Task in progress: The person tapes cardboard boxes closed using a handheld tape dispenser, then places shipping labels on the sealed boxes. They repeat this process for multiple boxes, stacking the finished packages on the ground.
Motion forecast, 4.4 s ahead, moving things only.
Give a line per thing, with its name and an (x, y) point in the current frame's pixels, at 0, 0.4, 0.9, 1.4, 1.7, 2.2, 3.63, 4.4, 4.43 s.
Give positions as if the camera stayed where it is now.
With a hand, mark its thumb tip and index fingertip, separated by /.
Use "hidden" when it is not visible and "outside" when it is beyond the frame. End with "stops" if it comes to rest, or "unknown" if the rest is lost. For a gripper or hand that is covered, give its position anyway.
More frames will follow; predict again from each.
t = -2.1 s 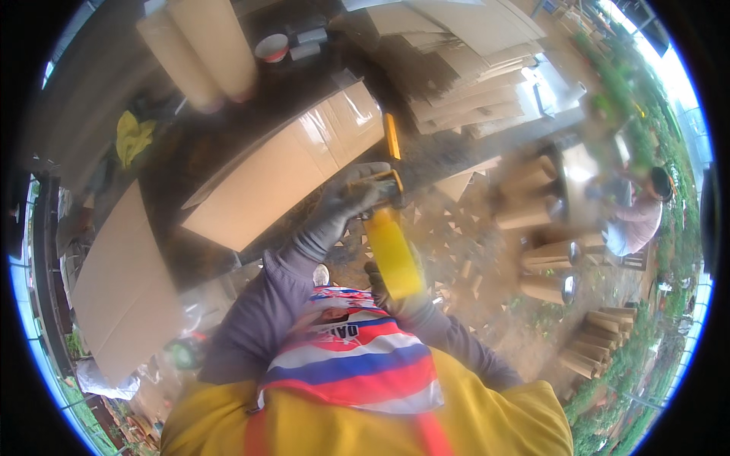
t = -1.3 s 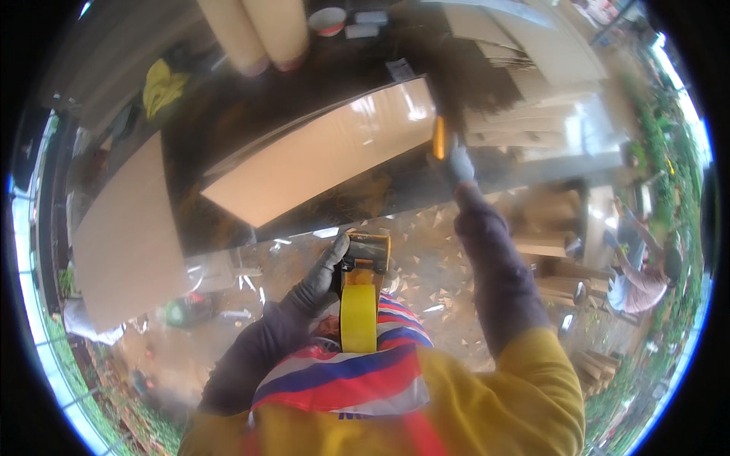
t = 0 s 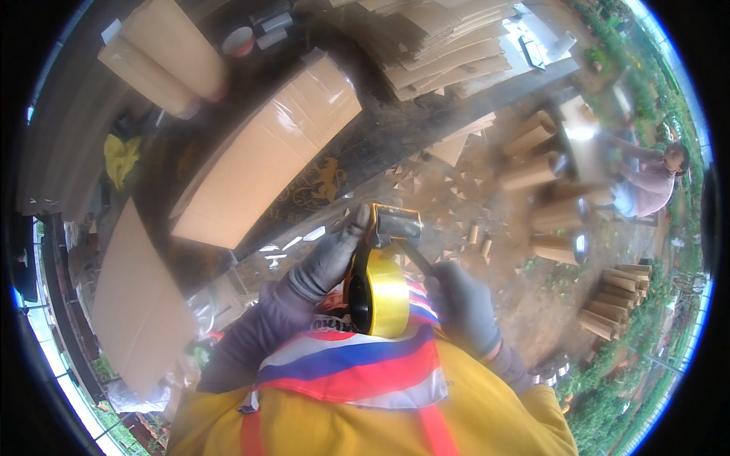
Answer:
yellow handheld tape dispenser: (384, 239) (378, 234) (371, 235) (369, 230) (344, 220) (355, 161) (396, 187) (443, 224) (444, 224)
yellow tape roll: (381, 296) (377, 291) (373, 297) (366, 292) (355, 280) (339, 215) (363, 218) (363, 156) (362, 156)
orange utility knife: (431, 274) (434, 259) (404, 290) (410, 242) (395, 254) (385, 248) (391, 251) (406, 310) (406, 310)
left hand: (362, 205)/(404, 229) (352, 202)/(384, 213) (348, 209)/(379, 220) (339, 206)/(374, 203) (311, 198)/(356, 190) (275, 179)/(348, 176) (348, 229)/(355, 202) (353, 158)/(346, 155) (354, 157)/(345, 152)
right hand: (433, 283)/(434, 273) (419, 276)/(419, 261) (404, 308)/(386, 278) (427, 240)/(418, 237) (391, 260)/(382, 247) (376, 220)/(372, 218) (392, 242)/(410, 220) (433, 272)/(429, 267) (432, 272)/(428, 265)

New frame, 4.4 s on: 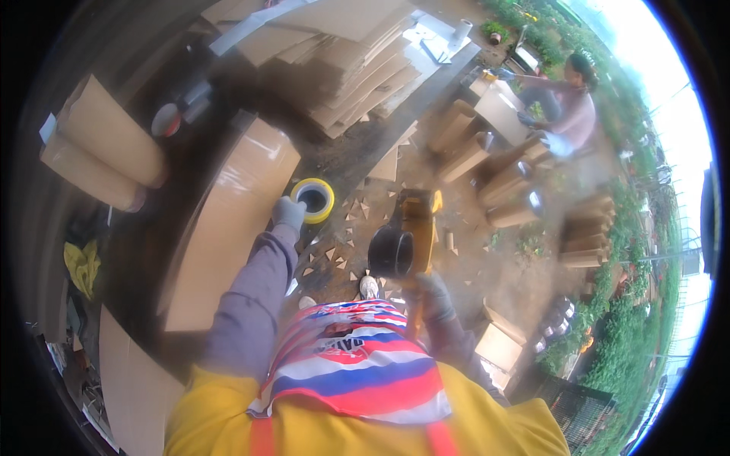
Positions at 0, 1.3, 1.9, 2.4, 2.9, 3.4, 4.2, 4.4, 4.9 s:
yellow handheld tape dispenser: (411, 234) (367, 271) (347, 281) (346, 304) (341, 310) (340, 299) (357, 299) (355, 304) (356, 305)
orange utility knife: (415, 313) (447, 255) (403, 273) (422, 302) (421, 306) (430, 300) (446, 291) stops
left hand: (306, 204)/(295, 202) (331, 251)/(362, 213) (366, 310)/(337, 252) (368, 338)/(331, 275) (358, 337)/(325, 282) (362, 328)/(323, 268) (370, 333)/(351, 270) (370, 333)/(347, 277) (371, 333)/(352, 279)
right hand: (417, 278)/(411, 274) (441, 233)/(429, 250) (411, 290)/(399, 272) (409, 311)/(402, 299) (407, 315)/(405, 306) (408, 300)/(390, 284) (401, 310)/(404, 304) (405, 315)/(408, 301) (409, 319)/(407, 304)

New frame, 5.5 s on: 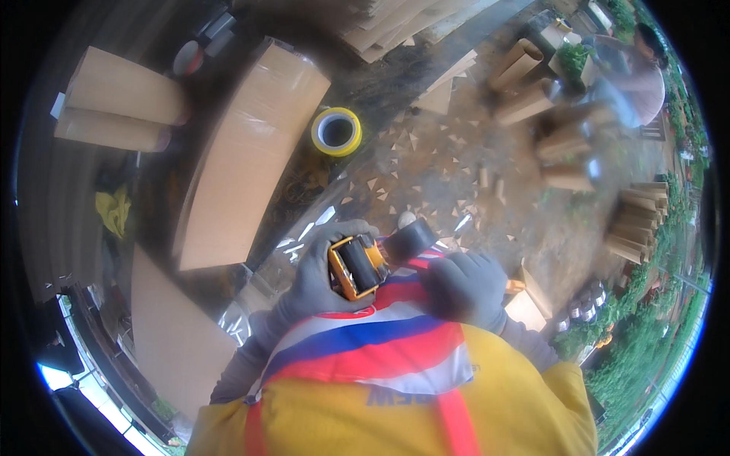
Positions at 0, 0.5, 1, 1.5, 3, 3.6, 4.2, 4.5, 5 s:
yellow handheld tape dispenser: (366, 263) (369, 263) (372, 265) (369, 264) (356, 187) (359, 180) (364, 170) (362, 178) (362, 184)
orange utility knife: (479, 283) (480, 281) (482, 282) (477, 278) (462, 252) (411, 240) (414, 210) (448, 235) (457, 237)
left hand: (376, 299)/(363, 233) (382, 295)/(368, 227) (382, 298)/(372, 234) (383, 301)/(367, 232) (386, 218)/(338, 158) (382, 211)/(349, 160) (382, 206)/(384, 166) (381, 211)/(361, 158) (385, 220)/(346, 160)
right hand: (426, 276)/(432, 273) (429, 280)/(434, 275) (425, 282)/(434, 277) (431, 274)/(442, 278) (398, 254)/(407, 247) (387, 250)/(396, 209) (396, 227)/(401, 215) (402, 254)/(403, 242) (416, 225)/(428, 228)

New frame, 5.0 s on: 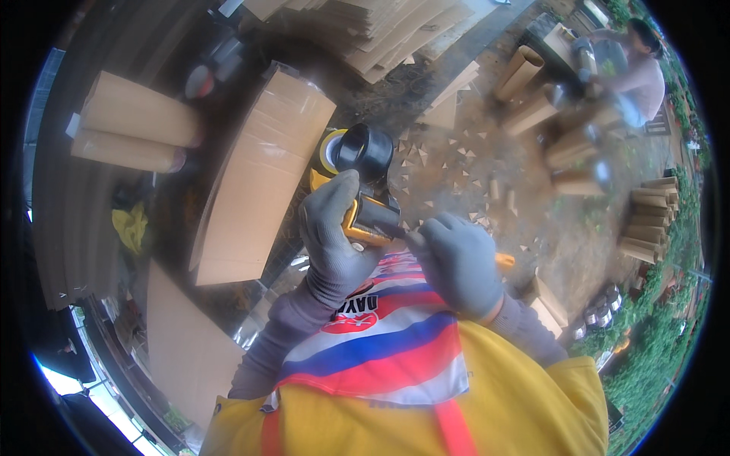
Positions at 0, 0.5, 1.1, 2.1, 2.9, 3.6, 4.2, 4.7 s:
yellow handheld tape dispenser: (365, 203) (377, 210) (363, 192) (349, 202) (367, 278) (369, 285) (356, 276) (329, 289)
orange utility knife: (456, 250) (406, 251) (410, 248) (425, 255) (451, 279) (455, 285) (446, 255) (406, 105)
left hand: (389, 236)/(348, 181) (402, 243)/(362, 184) (399, 231)/(380, 194) (374, 223)/(321, 182) (381, 308)/(362, 250) (380, 317)/(367, 260) (368, 309)/(346, 250) (340, 307)/(301, 270)
right hand: (416, 239)/(428, 242) (397, 260)/(400, 261) (394, 255)/(400, 243) (402, 242)/(406, 241) (413, 283)/(412, 271) (413, 301)/(416, 280) (436, 250)/(438, 247) (412, 80)/(410, 84)

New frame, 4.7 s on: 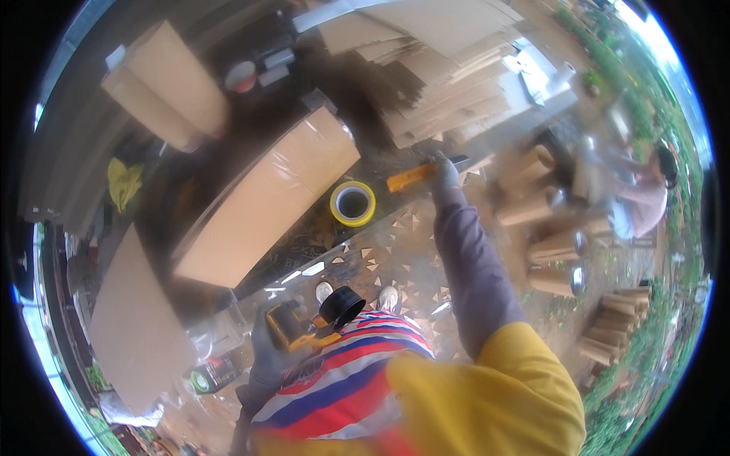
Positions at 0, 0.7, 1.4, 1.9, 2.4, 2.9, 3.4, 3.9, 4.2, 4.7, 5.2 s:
yellow handheld tape dispenser: (308, 325) (332, 292) (456, 247) (420, 218) (386, 236) (354, 312) (348, 290) (315, 317) (310, 348) (294, 370) (270, 330)
yellow tape roll: (352, 204) (352, 204) (361, 202) (360, 249) (321, 267) (305, 269) (321, 248) (315, 326) (312, 340) (283, 354) (266, 338)
orange utility knife: (420, 174) (414, 155) stops
left hand: (312, 343)/(287, 300) (280, 275)/(334, 243) (354, 197)/(346, 194) (343, 230)/(332, 221) (300, 254)/(321, 230) (291, 284)/(299, 233) (289, 303)/(300, 302) (271, 277)/(273, 270) (273, 318)/(286, 298) (284, 320)/(294, 303) (267, 295)/(268, 293)
right hand: (433, 155)/(430, 156) (369, 276)/(348, 267) (458, 261)/(456, 262) (400, 251)/(420, 226) (343, 294)/(369, 229) (347, 309)/(342, 249) (347, 283)/(344, 230) (352, 354)/(330, 341) (360, 370)/(339, 366) (336, 389)/(315, 385) (302, 363)/(276, 338)

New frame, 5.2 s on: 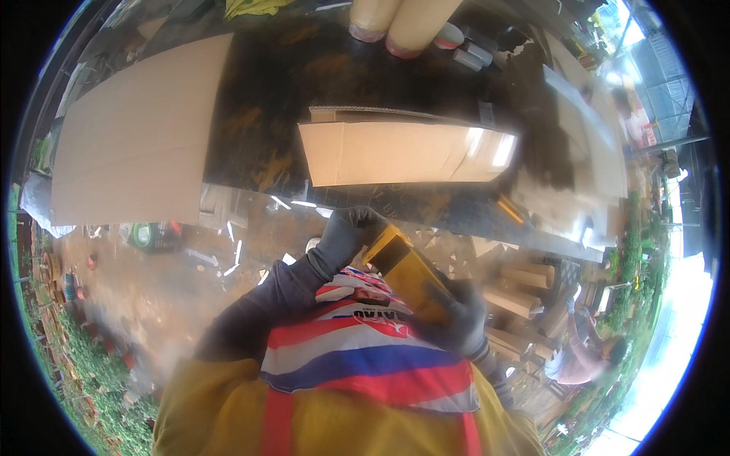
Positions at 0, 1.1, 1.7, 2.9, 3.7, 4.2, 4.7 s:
yellow handheld tape dispenser: (407, 270) (422, 277) (446, 269) (472, 167) (423, 133) (411, 195) (497, 106)
yellow tape roll: (443, 283) hidden hidden (497, 190) (453, 158) (426, 215) (509, 121)
long folded cardboard box: (407, 149) (407, 149) (407, 149) (411, 149) (414, 140) (427, 146) (358, 159)
left hand: (380, 227)/(381, 225) (236, 215)/(238, 212) (296, 230)/(307, 229) (425, 140)/(411, 134) (383, 142)/(368, 135) (398, 153)/(395, 139) (263, 146)/(284, 116)
right hand: (412, 316)/(426, 284) (423, 288)/(428, 272) (446, 288)/(456, 269) (472, 134)/(468, 137) (433, 117)/(430, 118) (417, 185)/(424, 187) (494, 138)/(498, 120)

